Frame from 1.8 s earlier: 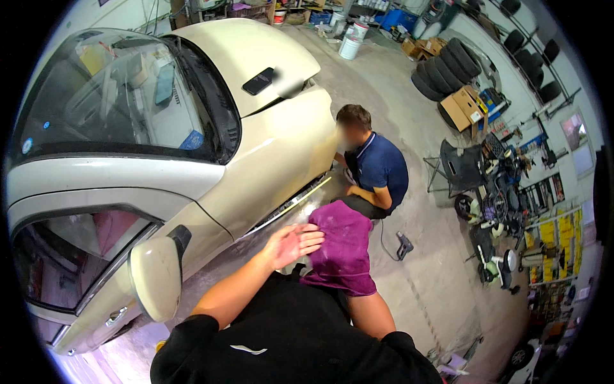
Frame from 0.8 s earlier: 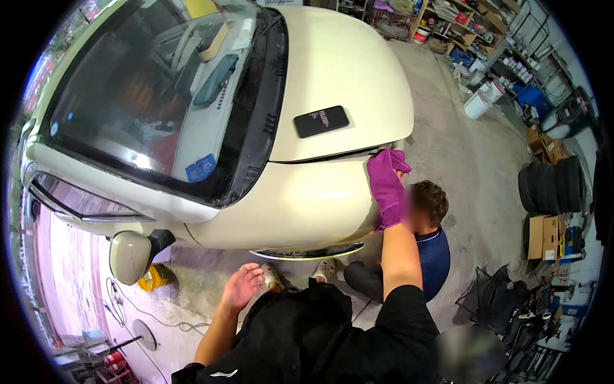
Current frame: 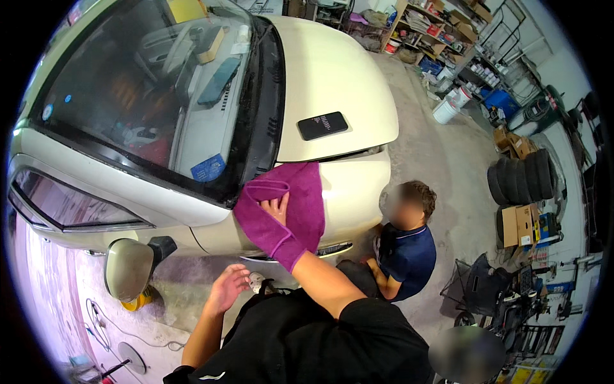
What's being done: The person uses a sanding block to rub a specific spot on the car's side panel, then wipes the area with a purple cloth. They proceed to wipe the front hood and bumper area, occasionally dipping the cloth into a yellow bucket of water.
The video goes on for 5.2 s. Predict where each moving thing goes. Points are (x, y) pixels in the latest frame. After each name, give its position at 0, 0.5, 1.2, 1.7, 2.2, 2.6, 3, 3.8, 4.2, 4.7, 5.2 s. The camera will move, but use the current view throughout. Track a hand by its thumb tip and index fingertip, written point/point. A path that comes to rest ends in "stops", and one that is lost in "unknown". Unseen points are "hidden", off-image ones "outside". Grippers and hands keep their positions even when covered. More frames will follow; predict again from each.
purple cloth: (282, 209) (355, 191) (317, 200) (298, 208) (337, 196) (350, 193) (357, 196) stops
left hand: (229, 270)/(241, 268) (265, 259)/(275, 257) (262, 253)/(265, 246) (291, 201)/(287, 177) (344, 200)/(356, 176) (359, 187)/(366, 172) (338, 231)/(336, 220) (154, 336)/(158, 335) (148, 329)/(151, 327) (141, 332)/(144, 330) (135, 332)/(140, 332)
right hand: (251, 211)/(255, 192) (337, 181)/(342, 161) (292, 197)/(297, 180) (280, 215)/(282, 196) (367, 235)/(369, 232) (350, 250)/(348, 252) (326, 262)/(325, 264) (172, 306)/(175, 307) (157, 301)/(164, 311) (158, 297)/(160, 301) (139, 304)/(141, 305)

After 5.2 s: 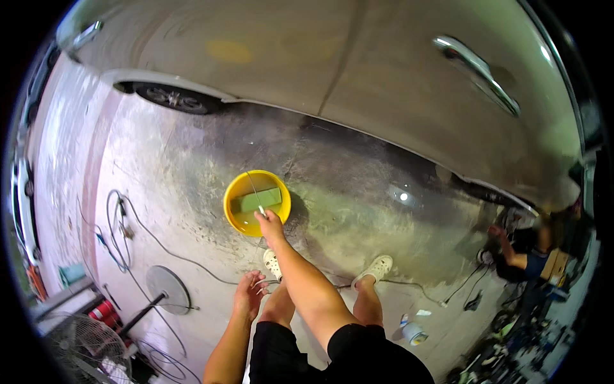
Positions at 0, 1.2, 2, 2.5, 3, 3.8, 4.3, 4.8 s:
yellow bucket: (257, 203) (345, 231) (454, 250) (499, 235) (508, 227) (475, 228) (492, 226) (492, 226)
long green sanding block: (257, 201) (342, 230) (448, 248) (491, 233) (494, 226) (461, 226) (465, 228) (469, 230)
left hand: (251, 277)/(257, 274) (279, 296)/(284, 294) (449, 255)/(447, 263) (536, 233)/(539, 228) (567, 185)/(574, 179) (571, 187)/(576, 171) unknown
right hand: (256, 215)/(257, 216) (349, 245)/(353, 244) (433, 241)/(430, 246) (483, 231)/(480, 234) (491, 221)/(488, 226) (458, 230)/(457, 226) (472, 215)/(469, 212) (469, 240)/(468, 241)

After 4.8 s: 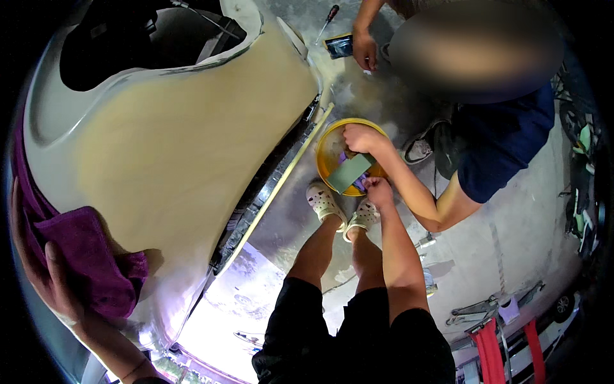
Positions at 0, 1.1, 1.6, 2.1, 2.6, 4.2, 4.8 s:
purple cloth: (84, 254) hidden hidden hidden (45, 193) (24, 229) (24, 229)
yellow-backed dark sandpaper: hidden hidden hidden (361, 145) (344, 160) (365, 204) (455, 175)
long green sanding block: (349, 172) (341, 146) (353, 155) stops
right hand: (363, 182)/(364, 184) (351, 137)/(357, 134) (345, 150)/(348, 150) (356, 150)/(356, 143) (345, 173)/(351, 169) (381, 205)/(368, 199) (542, 176)/(498, 151)

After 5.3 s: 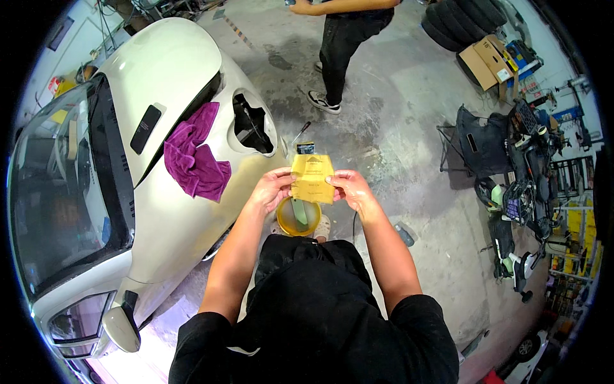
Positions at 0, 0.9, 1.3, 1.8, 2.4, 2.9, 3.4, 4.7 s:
yellow-backed dark sandpaper: (312, 179) (343, 182) (354, 179) (340, 177) (312, 164) (323, 174) (322, 202) (234, 136)
left hand: (295, 177)/(298, 172) (328, 178)/(327, 173) (336, 182)/(334, 178) (333, 169)/(332, 179) (313, 172)/(313, 176) (298, 184)/(294, 183) (221, 183)/(216, 172) (226, 175)/(213, 148)
right hand: (328, 178)/(325, 179) (353, 177)/(355, 168) (364, 172)/(362, 158) (344, 161)/(342, 156) (316, 151)/(308, 150) (323, 163)/(318, 160) (318, 206)/(318, 205) (234, 147)/(232, 124)

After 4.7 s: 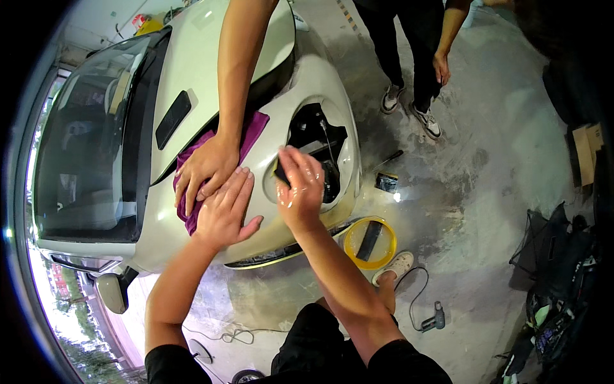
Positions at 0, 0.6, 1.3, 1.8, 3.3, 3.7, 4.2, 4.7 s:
yellow-backed dark sandpaper: (283, 170) (276, 156) (279, 157) (279, 157) (310, 91) (292, 113) (302, 93) (279, 122)
right hand: (279, 183)/(284, 152) (275, 174)/(276, 141) (284, 174)/(278, 146) (287, 176)/(280, 148) (314, 105)/(307, 97) (304, 121)/(297, 112) (306, 109)/(299, 102) (294, 128)/(287, 120)

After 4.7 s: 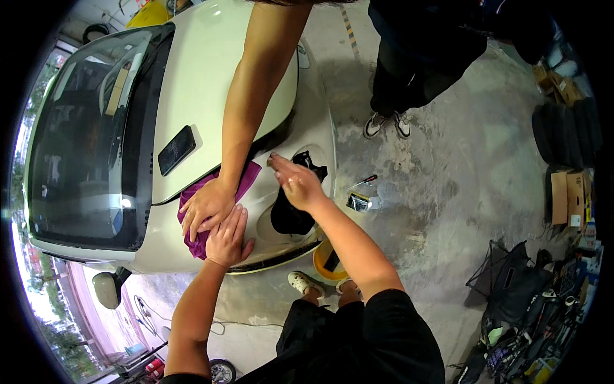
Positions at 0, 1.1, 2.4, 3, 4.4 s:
purple cloth: (211, 208) (211, 208) (190, 217) (197, 222) (160, 237)
yellow-backed dark sandpaper: (272, 159) (311, 137) (290, 136) (282, 149) (282, 153)
left hand: (250, 239)/(244, 208) (254, 234)/(248, 204) (230, 216)/(198, 200) (232, 214)/(222, 226) (188, 234)/(166, 222)
right hand: (285, 167)/(280, 156) (312, 145)/(311, 135) (292, 147)/(290, 140) (289, 155)/(287, 141) (278, 166)/(283, 151)

